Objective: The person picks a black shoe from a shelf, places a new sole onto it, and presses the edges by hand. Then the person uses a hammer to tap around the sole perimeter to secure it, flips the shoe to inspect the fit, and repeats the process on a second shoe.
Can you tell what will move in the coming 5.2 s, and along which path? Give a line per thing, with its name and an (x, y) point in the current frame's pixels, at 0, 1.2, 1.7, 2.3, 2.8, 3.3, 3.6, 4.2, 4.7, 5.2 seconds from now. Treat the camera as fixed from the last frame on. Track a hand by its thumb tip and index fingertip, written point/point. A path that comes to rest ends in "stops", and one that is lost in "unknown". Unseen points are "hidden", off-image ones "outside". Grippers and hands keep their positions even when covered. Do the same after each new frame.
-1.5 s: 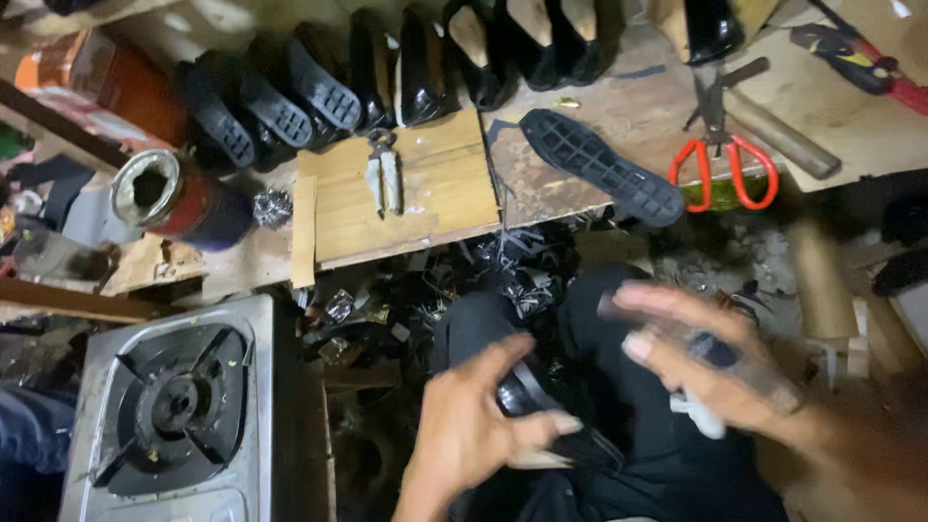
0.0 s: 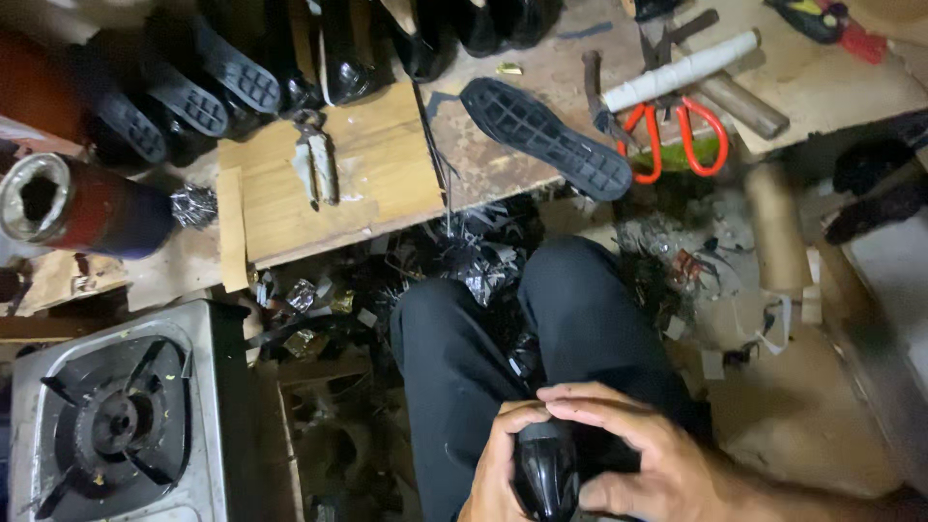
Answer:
glossy black shoe on wooden last: (547, 467) (498, 453) (529, 399) (521, 401) (559, 440) (515, 427) (519, 423) (532, 416) (530, 428) (520, 439)
hammer with white wrapped handle: (670, 75) (670, 75) (670, 75) (670, 75) (670, 75) (653, 75) (676, 169) (664, 397) (665, 404) (696, 103)
left hand: (580, 501)/(543, 414) (364, 427)/(409, 373) (435, 387)/(448, 357) (433, 388)/(443, 363) (560, 499)/(542, 373) (491, 325)/(498, 323) (504, 318)/(518, 319) (528, 312)/(531, 321) (525, 329)/(534, 332) (498, 328)/(519, 327)
right hand: (586, 495)/(554, 410) (594, 513)/(568, 410) (612, 390)/(576, 393) (605, 396)/(573, 390) (566, 389)/(554, 359) (596, 104)/(571, 80) (643, 151)/(651, 73) (599, 382)/(584, 367) (612, 371)/(590, 364) (633, 95)/(635, 42)

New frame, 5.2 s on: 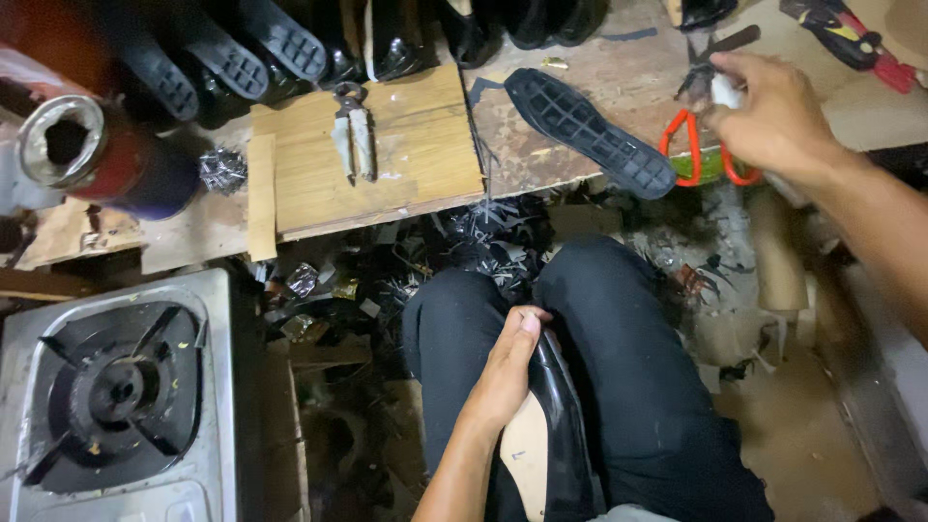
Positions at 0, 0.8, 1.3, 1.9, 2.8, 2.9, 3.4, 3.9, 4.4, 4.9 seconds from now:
glossy black shoe on wooden last: (548, 432) (506, 450) (595, 382) (585, 367) (639, 420) (644, 421) (666, 446) (666, 443) stops
left hand: (533, 319)/(550, 321) (445, 360)/(473, 334) (497, 310)/(506, 290) (501, 302)/(502, 286) (649, 469)/(648, 369) (641, 472)/(649, 375) (664, 485)/(669, 381) (676, 492)/(671, 383) (670, 497)/(666, 391) (662, 493)/(664, 393)
right hand: (691, 99)/(699, 48) (572, 405)/(560, 365) (667, 404)/(617, 367) (656, 382)/(611, 349) (670, 389)/(646, 346) (673, 440)/(659, 363) (678, 488)/(665, 413) (695, 461)/(665, 385) (681, 472)/(654, 373) (655, 464)/(639, 369)

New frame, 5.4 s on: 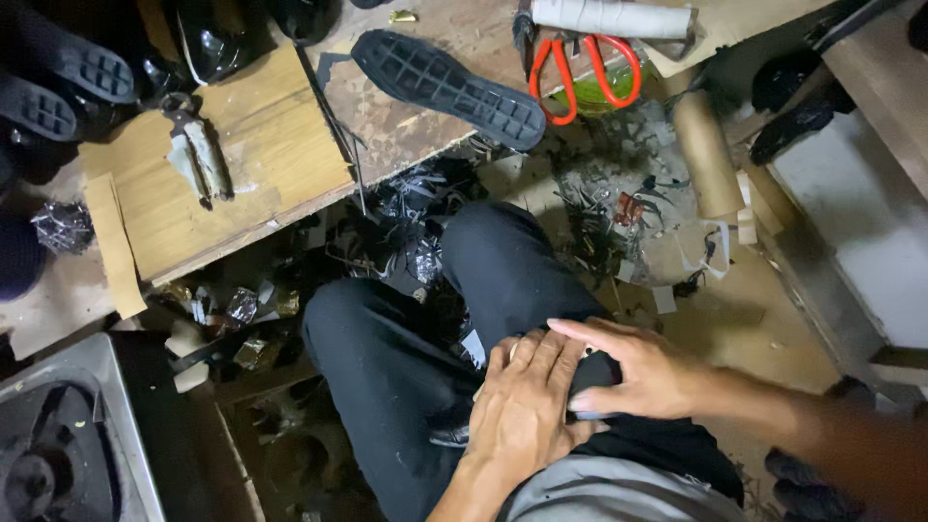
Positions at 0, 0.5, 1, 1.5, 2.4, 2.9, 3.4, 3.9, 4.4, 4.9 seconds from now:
glossy black shoe on wooden last: (583, 380) (544, 368) (489, 353) (492, 366) (454, 347) (537, 74) outside outside outside outside
left hand: (593, 434)/(574, 335) (488, 408)/(449, 338) (393, 303)/(426, 266) (481, 336)/(416, 264) (399, 302)/(385, 276) (284, 89)/(276, 76) (275, 86)/(274, 95) (278, 86)/(278, 98) (273, 80)/(274, 89) (272, 81)/(273, 94)
right hand: (582, 403)/(553, 319) (605, 355)/(585, 310) (530, 359)/(509, 328) (513, 396)/(501, 334) (481, 379)/(477, 323) (561, 96)/(563, 19) outside outside outside outside

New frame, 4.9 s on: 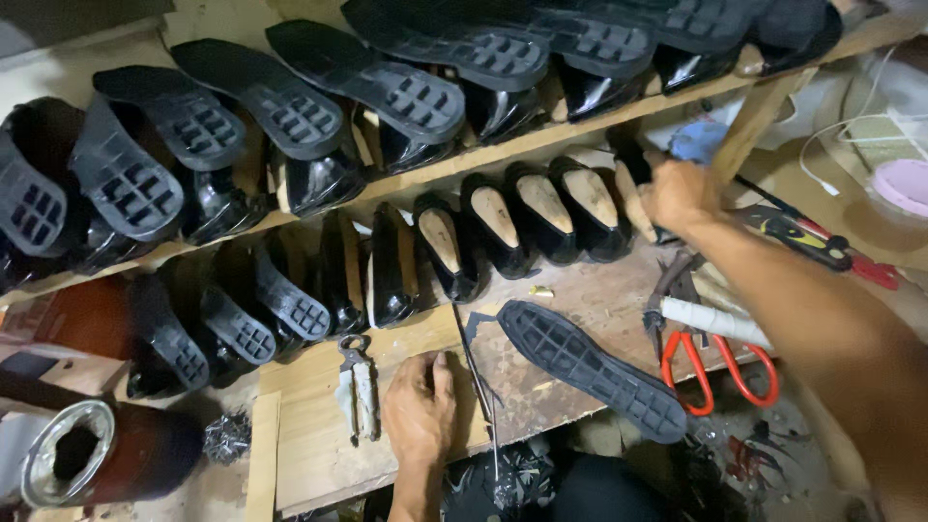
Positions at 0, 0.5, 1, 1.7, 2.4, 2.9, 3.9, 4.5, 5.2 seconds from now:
glossy black shoe on wooden last: (638, 186) (672, 274) outside outside outside outside outside outside outside
black rubber sole: (290, 297) (290, 297) (290, 297) (290, 297) (290, 297) (275, 284) outside outside outside
left hand: (439, 358)/(433, 362) (445, 363)/(440, 359) outside/(503, 482) outside outside outside/(550, 504) outside outside outside
right hand: (625, 184)/(651, 171) (721, 292)/(717, 243) outside (562, 390)/(569, 344) (400, 398)/(398, 368) (293, 345)/(270, 301) outside outside outside

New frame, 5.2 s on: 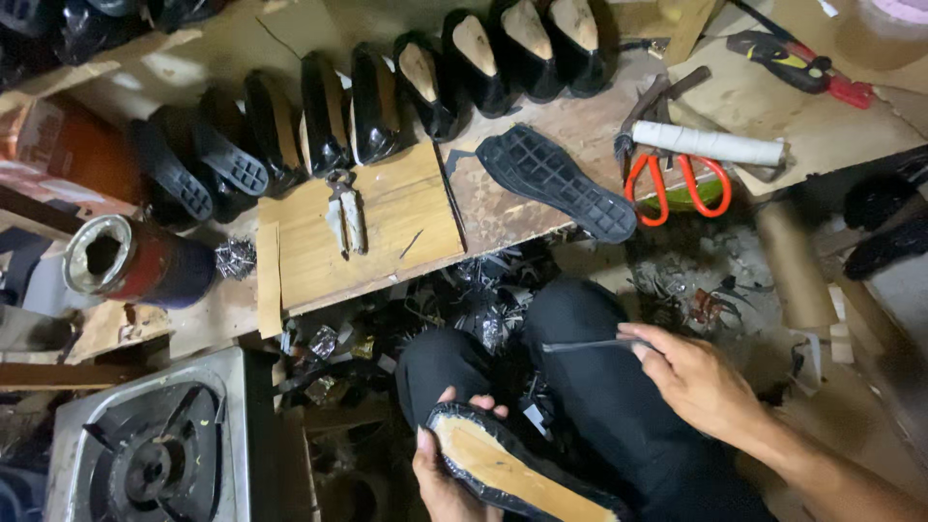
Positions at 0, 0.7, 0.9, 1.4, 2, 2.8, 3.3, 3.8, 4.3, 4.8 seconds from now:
glossy black shoe on wooden last: (508, 470) (538, 447) (535, 450) (548, 469) (556, 489) (553, 503) (560, 511) (555, 503) (549, 507) (555, 516)
black rubber sole: (616, 345) (600, 451) (589, 459) (588, 470) (586, 487) (570, 502) (572, 510) (565, 503) (558, 510) (564, 519)
left hand: (418, 433)/(454, 393) (469, 410)/(518, 373) (481, 404)/(525, 371) (496, 414)/(536, 375) (525, 450)/(530, 401) (522, 466)/(529, 438) (536, 484)/(536, 455) (527, 463)/(536, 452) (531, 492)/(532, 452) (534, 483)/(536, 461)
right hand: (639, 359)/(628, 332) (617, 455)/(603, 437) (609, 466)/(590, 454) (603, 476)/(591, 472) (610, 493)/(607, 493) (596, 521)/(608, 519) outside outside outside outside

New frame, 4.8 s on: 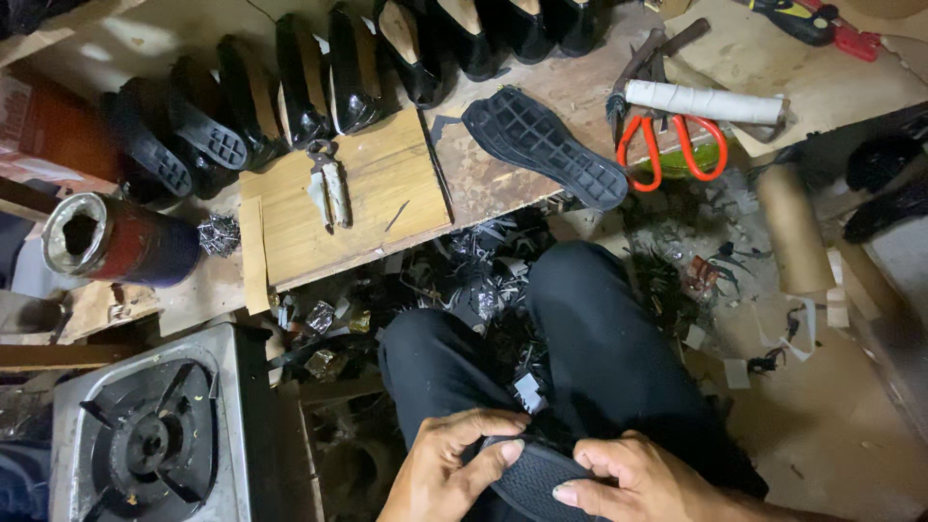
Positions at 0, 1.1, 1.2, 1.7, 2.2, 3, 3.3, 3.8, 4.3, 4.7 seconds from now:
glossy black shoe on wooden last: (539, 481) (536, 495) (534, 497) (543, 498) (550, 395) (533, 392) (536, 389) (540, 396) (533, 418) (551, 460)
black rubber sole: (548, 484) (540, 501) (537, 503) (543, 513) (575, 425) (548, 403) (547, 399) (548, 400) (544, 427) (560, 465)
left hand: (517, 451)/(521, 430) (512, 472)/(514, 461) (507, 473)/(510, 462) (515, 485)/(506, 472) (549, 475)/(518, 439) (529, 381)/(514, 376) (527, 380)/(507, 384) (525, 372)/(508, 315) (526, 399)/(506, 368) (547, 448)/(521, 415)
right hand: (568, 495)/(602, 492) (566, 505)/(592, 504) (574, 507)/(605, 512) (581, 515)/(596, 513) (591, 383)/(581, 356) (558, 389)/(560, 366) (556, 382)/(557, 363) (563, 388)/(561, 364) (560, 423)/(563, 394) (574, 458)/(582, 426)

